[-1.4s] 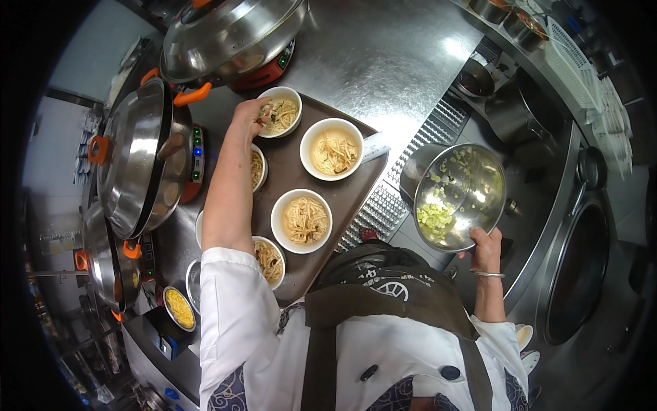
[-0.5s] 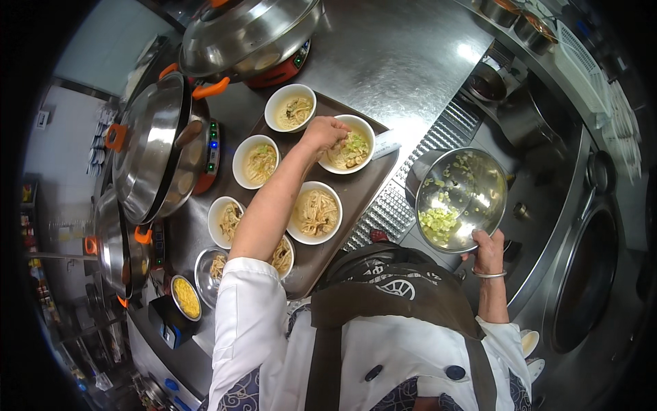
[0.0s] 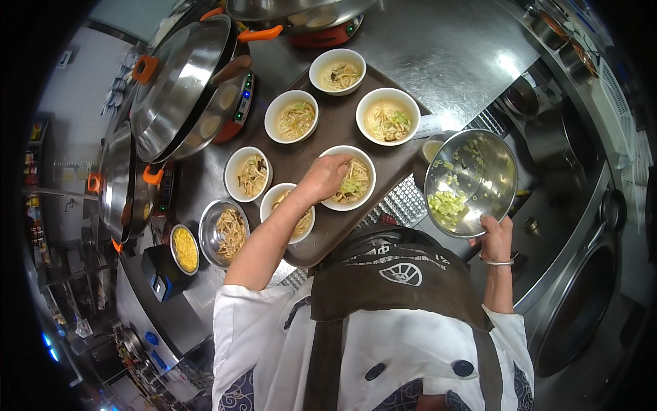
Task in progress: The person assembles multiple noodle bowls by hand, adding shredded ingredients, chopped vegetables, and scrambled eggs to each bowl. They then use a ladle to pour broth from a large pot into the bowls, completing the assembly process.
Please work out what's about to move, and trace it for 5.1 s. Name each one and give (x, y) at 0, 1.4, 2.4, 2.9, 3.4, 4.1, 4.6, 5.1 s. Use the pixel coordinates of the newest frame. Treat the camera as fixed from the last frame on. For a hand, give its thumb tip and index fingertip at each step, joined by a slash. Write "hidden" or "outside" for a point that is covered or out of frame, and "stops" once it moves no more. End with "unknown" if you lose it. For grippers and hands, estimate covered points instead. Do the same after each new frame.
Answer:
steel pot of chopped green vegetables: (470, 183) (449, 172) (462, 180) (468, 183) (470, 184) (476, 183) (446, 166) (442, 165)
left hand: (348, 167)/(351, 158) (431, 156)/(435, 153) (274, 200)/(276, 196) (245, 170)/(247, 166) (250, 155)/(251, 150) (300, 110)/(302, 107) (378, 114)/(377, 104) (443, 191)/(457, 185)
right hand: (485, 218)/(478, 213) (461, 207)/(457, 198) (470, 215)/(468, 210) (475, 219)/(472, 215) (476, 221)/(474, 215) (483, 220)/(481, 208) (469, 203)/(461, 198) (464, 206)/(460, 198)

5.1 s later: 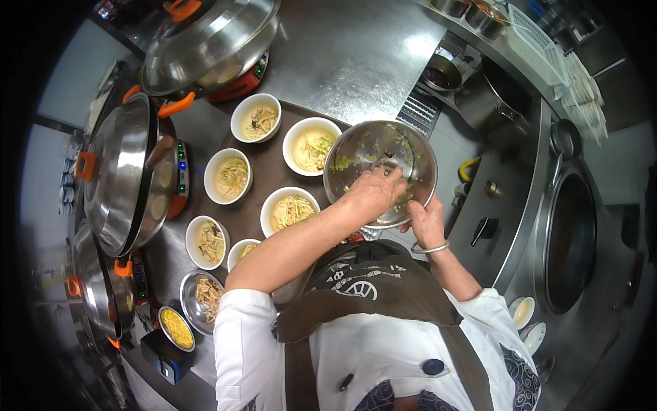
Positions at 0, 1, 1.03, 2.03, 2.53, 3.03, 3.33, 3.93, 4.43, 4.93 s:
steel pot of chopped green vegetables: (380, 173) (415, 193) (415, 193) (401, 169) (258, 239) (204, 366) (201, 369) (203, 372) (204, 377) (204, 377)
left hand: (390, 196)/(402, 185) (260, 117)/(261, 105) (259, 116)/(260, 106) (293, 128)/(283, 125) (227, 292)/(229, 299) (223, 387)/(224, 383) (220, 386)/(221, 383) (194, 374)/(187, 379) (185, 314)/(175, 310) (180, 326)/(180, 325)
right hand: (414, 203)/(407, 196) (436, 220)/(430, 212) (437, 219)/(431, 211) (428, 198)/(422, 191) (317, 234)/(306, 209) (314, 247)/(304, 236) (316, 248)/(309, 238) (319, 247)/(316, 239) (335, 251)/(331, 244) (329, 254)/(324, 248)

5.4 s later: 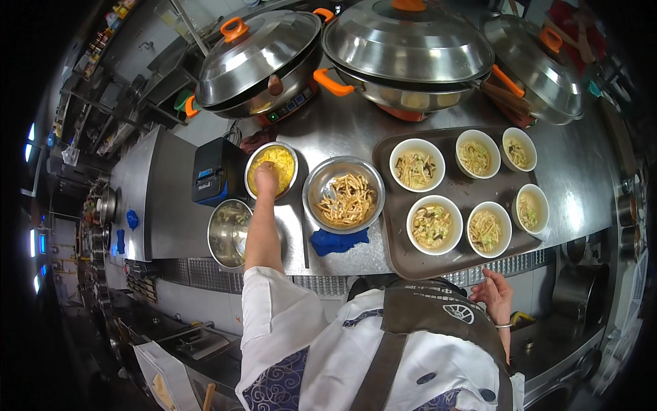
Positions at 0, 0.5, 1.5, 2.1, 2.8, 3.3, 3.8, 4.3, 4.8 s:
left hand: (275, 170)/(270, 164) (262, 163)/(260, 163) (407, 146)/(403, 142) (411, 151)/(407, 146) (446, 141)/(444, 136) (478, 138)/(474, 135) (481, 135)/(474, 134) (513, 134)/(510, 131) (523, 132)/(522, 130)
right hand: (488, 278)/(484, 271) (485, 278)/(480, 271) (501, 285)/(496, 278) (503, 285)/(497, 278) (507, 287)/(502, 281) unknown

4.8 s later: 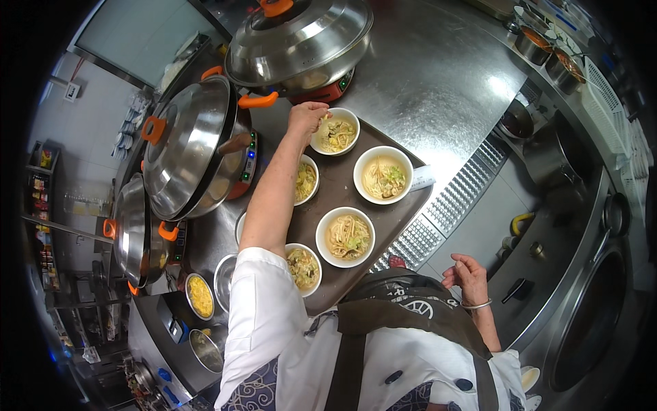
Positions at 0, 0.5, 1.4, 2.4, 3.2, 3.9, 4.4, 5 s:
left hand: (326, 109)/(327, 106) (377, 151)/(379, 148) (283, 187)/(284, 183) (202, 297)/(202, 297) (286, 267)/(287, 262) (290, 256)/(290, 258) (340, 226)/(339, 227) (340, 221)/(337, 222)
right hand: (459, 261)/(453, 256) (454, 260)/(448, 254) (451, 256)/(445, 251) (403, 273)/(399, 268) (407, 267)/(401, 263) (412, 266)/(406, 262) (421, 267)/(415, 262) (423, 264)/(417, 259)

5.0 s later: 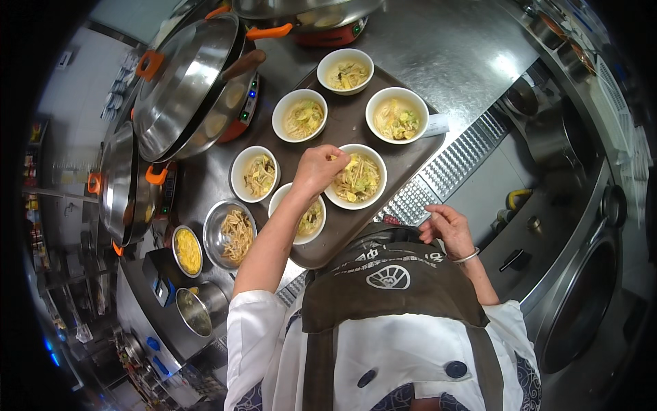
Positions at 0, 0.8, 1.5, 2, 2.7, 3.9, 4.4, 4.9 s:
left hand: (348, 159)/(344, 162) (369, 133)/(367, 136) (400, 114)/(394, 111) (396, 107)/(392, 111) (303, 109)/(300, 103) (343, 58)/(347, 54) (261, 123)/(259, 117) (263, 192)/(258, 189)
right hand: (433, 213)/(426, 209) (438, 212)/(430, 208) (451, 213)/(443, 209) (448, 212)/(441, 207) (450, 212)/(443, 208) (466, 207)/(460, 203) (457, 201)/(450, 197) (439, 196)/(433, 193)

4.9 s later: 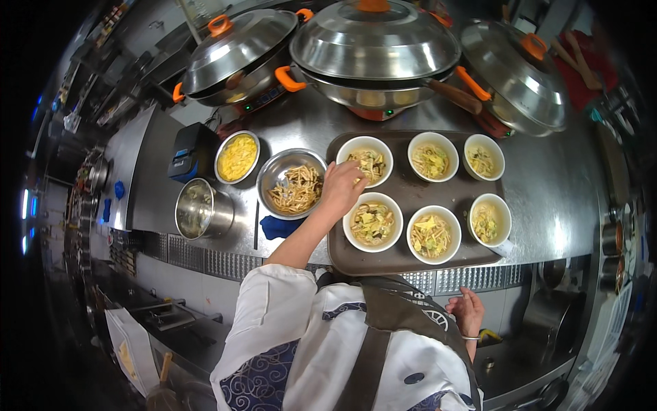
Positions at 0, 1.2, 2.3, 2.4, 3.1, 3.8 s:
steel bowl of shredded ingredients: (293, 184) (294, 180) (195, 210) stops
left hand: (360, 181)/(358, 175) (269, 200)/(269, 204) (229, 229)/(233, 233) (246, 225)/(246, 225) (256, 161)/(257, 155) (247, 171)/(251, 172)
right hand: (466, 293)/(462, 288) (441, 268)/(436, 265) (436, 270)/(432, 268) (436, 271)/(432, 269) (433, 277)/(429, 276) (432, 278)/(429, 275)

